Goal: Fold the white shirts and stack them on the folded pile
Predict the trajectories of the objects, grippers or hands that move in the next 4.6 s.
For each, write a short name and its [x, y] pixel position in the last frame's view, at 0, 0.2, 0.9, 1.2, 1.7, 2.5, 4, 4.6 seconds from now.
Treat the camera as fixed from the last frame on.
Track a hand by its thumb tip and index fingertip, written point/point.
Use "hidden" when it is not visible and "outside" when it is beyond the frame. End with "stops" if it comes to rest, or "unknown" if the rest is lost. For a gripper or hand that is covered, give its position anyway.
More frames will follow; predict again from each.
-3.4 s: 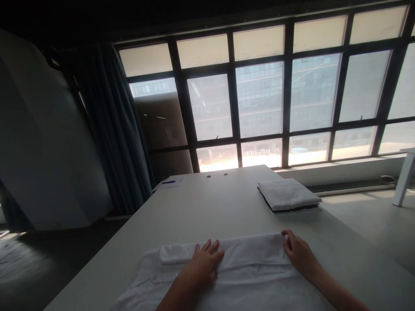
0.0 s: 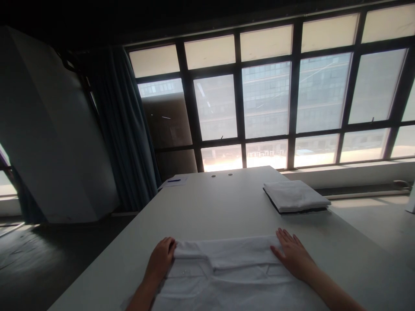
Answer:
white shirt: [230, 276] [229, 277] [229, 277] [230, 278] [229, 278] [229, 276] [231, 271] [263, 275]
left hand: [175, 243]/[175, 246] [173, 242]/[172, 247] [172, 244]/[174, 242] [171, 246]/[175, 239] [173, 246]/[176, 245] [173, 243]/[177, 236] [211, 282]/[209, 252] [178, 267]/[167, 263]

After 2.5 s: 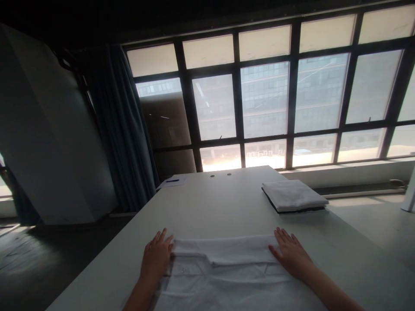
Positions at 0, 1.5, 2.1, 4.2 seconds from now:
white shirt: [228, 276] [230, 271] [262, 275] [254, 267]
left hand: [172, 244]/[175, 237] [210, 283]/[208, 253] [177, 269]/[166, 265] [225, 238]/[226, 237]
right hand: [270, 247]/[275, 233] [259, 274]/[250, 257] [296, 260]/[295, 263] [237, 233]/[234, 234]

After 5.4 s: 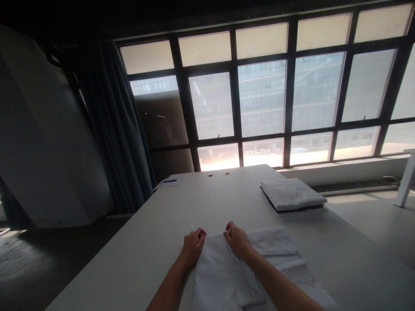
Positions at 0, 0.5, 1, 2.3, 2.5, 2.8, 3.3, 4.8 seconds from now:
white shirt: [250, 270] [249, 271] [249, 270] [239, 251] [240, 251] [240, 250] [238, 251] [224, 268]
left hand: [204, 235]/[206, 237] [201, 237]/[204, 237] [227, 273]/[220, 246] [217, 292]/[216, 291] [226, 285]/[219, 291] [230, 290]/[230, 260] [228, 280]/[230, 256] [228, 292]/[221, 251]
right hand: [227, 233]/[227, 231] [229, 234]/[228, 236] [223, 243]/[222, 232] [232, 286]/[224, 278] [230, 283]/[226, 284] [236, 258]/[228, 255] [270, 224]/[274, 226] [257, 244]/[246, 230]

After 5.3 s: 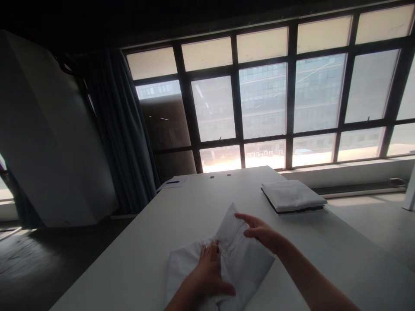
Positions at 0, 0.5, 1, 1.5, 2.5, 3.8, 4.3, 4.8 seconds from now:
white shirt: [224, 266] [236, 265] [229, 265] [227, 268] [227, 270] [221, 264] [217, 257] [216, 248]
left hand: [233, 298]/[219, 242] [266, 288]/[249, 236] [197, 242]/[200, 244] [207, 236]/[204, 245] [201, 239]/[200, 245] [205, 268]/[206, 248] [221, 290]/[222, 287] [200, 268]/[210, 263]
right hand: [245, 236]/[235, 216] [246, 236]/[237, 213] [226, 257]/[218, 230] [213, 281]/[206, 247] [237, 230]/[237, 231] [244, 258]/[237, 243] [234, 296]/[235, 286] [245, 280]/[232, 264]

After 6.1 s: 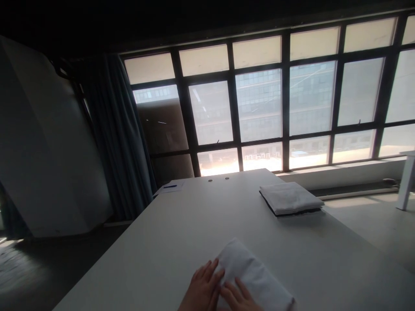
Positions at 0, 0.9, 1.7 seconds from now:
white shirt: [250, 278] [236, 251] [247, 260]
left hand: [219, 289]/[224, 272] [212, 284]/[221, 274] [202, 265]/[204, 267]

